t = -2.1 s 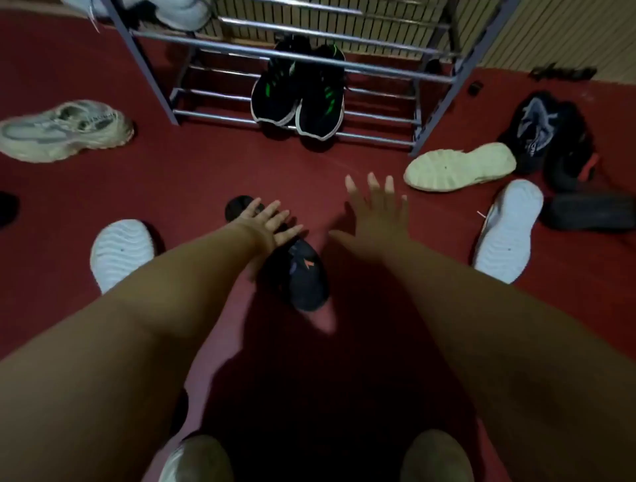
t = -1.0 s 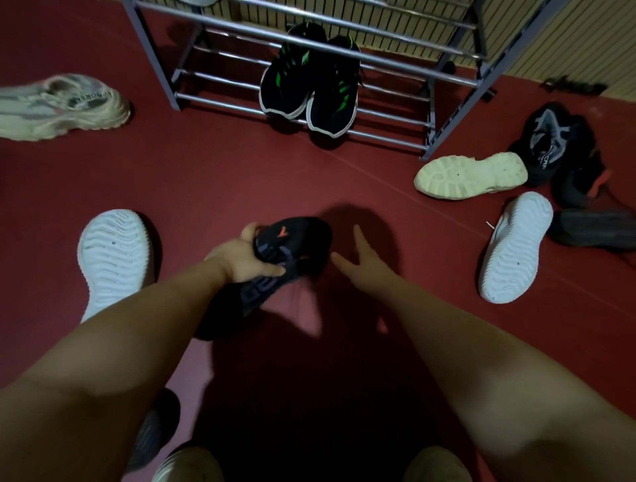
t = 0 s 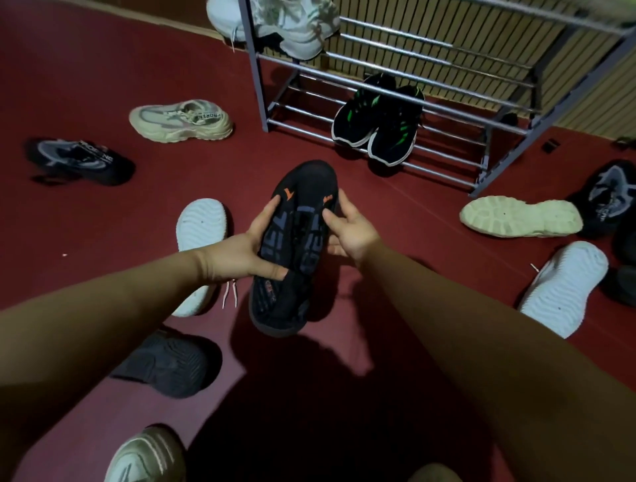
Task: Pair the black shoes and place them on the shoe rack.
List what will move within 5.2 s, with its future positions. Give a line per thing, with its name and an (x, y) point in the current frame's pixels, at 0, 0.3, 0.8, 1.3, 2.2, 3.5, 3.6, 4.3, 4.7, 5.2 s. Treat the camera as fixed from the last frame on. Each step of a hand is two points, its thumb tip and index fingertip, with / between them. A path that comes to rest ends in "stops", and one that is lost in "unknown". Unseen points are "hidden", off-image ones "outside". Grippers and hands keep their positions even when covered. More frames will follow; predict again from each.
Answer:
black shoe with orange marks: (294, 246) (237, 262) (110, 268) (65, 201) (194, 188) (302, 214) (348, 212) outside outside outside
black shoe with red edges: (162, 362) (162, 362) (162, 362) (187, 323) (302, 223) (257, 287) (257, 287) hidden hidden hidden
left hand: (283, 281)/(281, 200) (234, 289)/(227, 219) (111, 286)/(88, 232) (72, 223)/(37, 165) (194, 204)/(165, 150) (295, 231)/(287, 168) (339, 233)/(338, 161) outside outside outside
right hand: (322, 209)/(338, 188) (288, 222)/(293, 216) (146, 404)/(157, 333) (165, 334)/(167, 314) (322, 229)/(302, 238) (366, 184)/(389, 182) (405, 182)/(426, 172) outside outside outside

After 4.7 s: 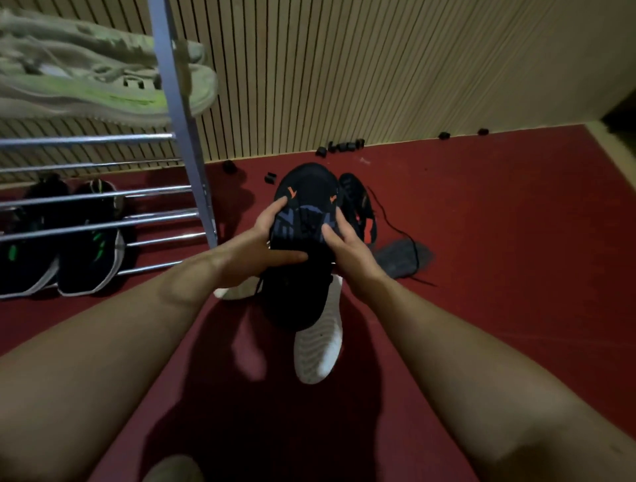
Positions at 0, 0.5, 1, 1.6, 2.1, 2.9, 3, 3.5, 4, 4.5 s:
black shoe with orange marks: (302, 245) (319, 225) (322, 231) (328, 243) (322, 235) (320, 239) (317, 238) (315, 240) (309, 244) (256, 279)
black shoe with orange marks: (399, 259) (399, 259) (399, 259) (400, 262) (420, 219) (376, 246) (376, 245) (380, 245) (365, 235) (328, 243)
left hand: (303, 260)/(286, 198) (324, 235)/(311, 189) (324, 239)/(304, 200) (334, 253)/(314, 211) (322, 243)/(306, 200) (322, 247)/(303, 205) (319, 247)/(300, 206) (322, 257)/(299, 210) (316, 263)/(288, 214) (258, 296)/(225, 221)
right hand: (319, 226)/(327, 206) (376, 262)/(386, 230) (353, 289)/(347, 255) (363, 281)/(369, 253) (445, 226)/(444, 223) (355, 257)/(401, 256) (353, 257)/(398, 256) (357, 263)/(392, 256) (344, 271)/(374, 246) (312, 293)/(340, 251)

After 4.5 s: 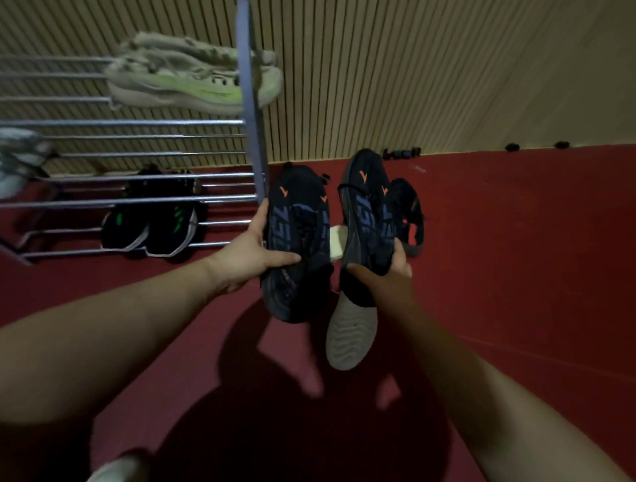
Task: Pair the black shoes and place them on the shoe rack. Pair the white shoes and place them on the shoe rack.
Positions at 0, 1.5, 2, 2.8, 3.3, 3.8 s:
black shoe with orange marks: (296, 244) (179, 178) (159, 180) (187, 167) stops
black shoe with orange marks: (367, 225) (218, 183) (209, 184) (228, 167) stops
left hand: (297, 260)/(276, 195) (175, 187)/(158, 145) (161, 229)/(149, 166) (197, 204)/(170, 147) (199, 204)/(171, 152) (249, 282)/(260, 225)
right hand: (345, 263)/(378, 234) (185, 202)/(238, 178) (186, 231)/(215, 176) (216, 205)/(228, 157) (227, 208)/(230, 165) (325, 277)/(348, 243)

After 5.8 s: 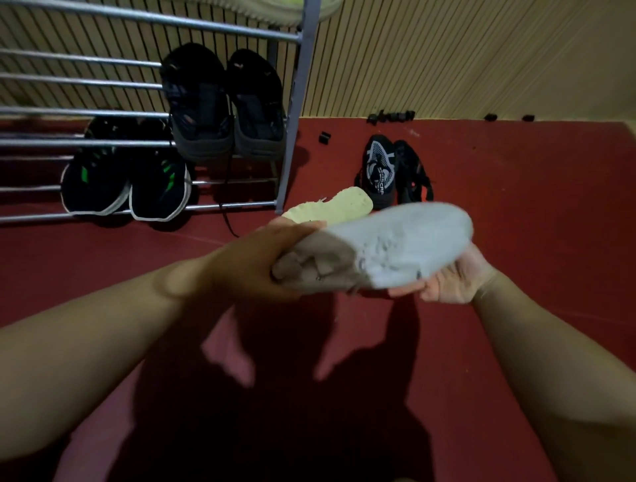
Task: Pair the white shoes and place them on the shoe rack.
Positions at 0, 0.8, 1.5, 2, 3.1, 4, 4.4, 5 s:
white lace-up sneaker: (376, 248) (314, 247) (98, 337) (86, 332) outside outside outside (46, 226)
left hand: (313, 287)/(331, 226) (305, 311)/(284, 234) (126, 418)/(47, 335) (37, 402)/outside outside outside outside outside
right hand: (417, 231)/(380, 251) (311, 263)/(351, 205) (115, 365)/(101, 280) (88, 374)/(93, 275) outside/(0, 317) outside/(7, 310) outside/(7, 286) (50, 255)/(88, 171)

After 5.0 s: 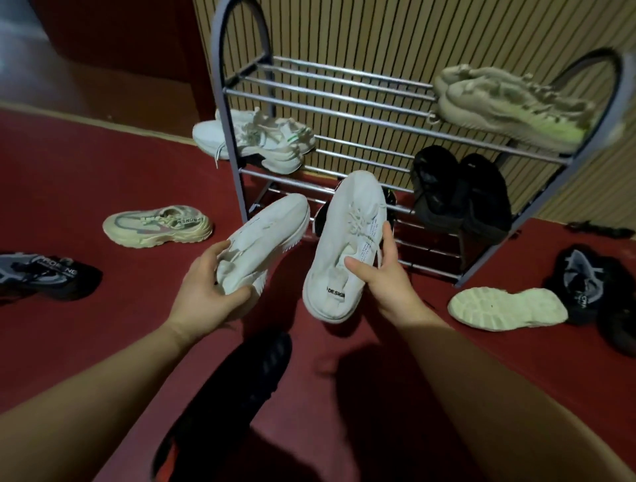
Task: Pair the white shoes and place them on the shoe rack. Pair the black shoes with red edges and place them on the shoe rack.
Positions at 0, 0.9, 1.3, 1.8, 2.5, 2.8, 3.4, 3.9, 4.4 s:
white lace-up sneaker: (346, 246) (367, 217) (374, 198) (373, 194) (382, 184) (383, 178) stops
white lace-up sneaker: (260, 250) (334, 175) (337, 166) (330, 171) (339, 173) stops
left hand: (251, 286)/(232, 240) (338, 205)/(316, 163) (347, 190)/(322, 158) (324, 212)/(316, 160) (336, 213)/(324, 161) (339, 203)/(328, 157) (344, 204)/(333, 159) (300, 293)/(284, 252) (283, 381)/(276, 316)
right hand: (344, 265)/(377, 220) (376, 220)/(405, 186) (373, 187)/(402, 175) (348, 235)/(386, 191) (372, 217)/(382, 188) (376, 209)/(379, 182) (383, 211)/(388, 186) (348, 253)/(373, 219) (328, 275)/(348, 235)

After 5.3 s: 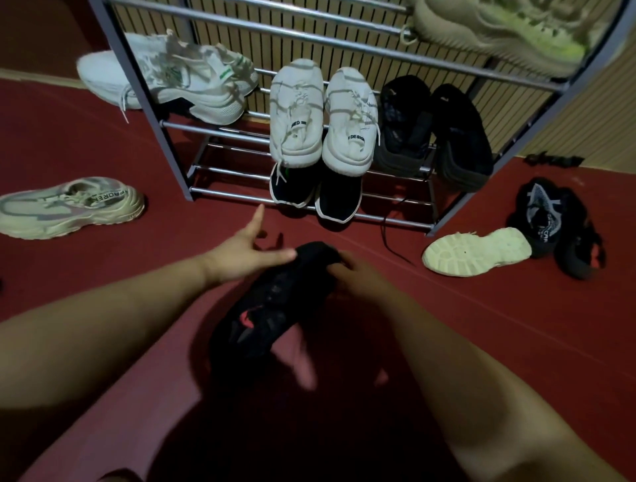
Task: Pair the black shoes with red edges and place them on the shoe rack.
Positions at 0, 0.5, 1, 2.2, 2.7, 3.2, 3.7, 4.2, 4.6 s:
black shoe with red edges: (273, 306) (279, 258) (265, 256) (518, 315) outside outside outside outside outside
black shoe with red edges: (578, 237) (578, 237) (578, 237) (578, 237) (578, 237) (578, 237) (577, 227) (627, 307) outside
left hand: (293, 253)/(264, 205) (246, 257)/(232, 251) (242, 256)/(203, 224) (423, 335)/(417, 254) (560, 310)/(552, 232) (570, 241)/(569, 186) (534, 235)/(544, 191) (575, 263)/(584, 212) outside
right hand: (328, 271)/(319, 261) (340, 289)/(331, 279) (321, 288)/(306, 278) (467, 280)/(447, 283) (588, 286)/(579, 283) (598, 250)/(620, 259) (561, 249)/(603, 247) (624, 346)/outside outside

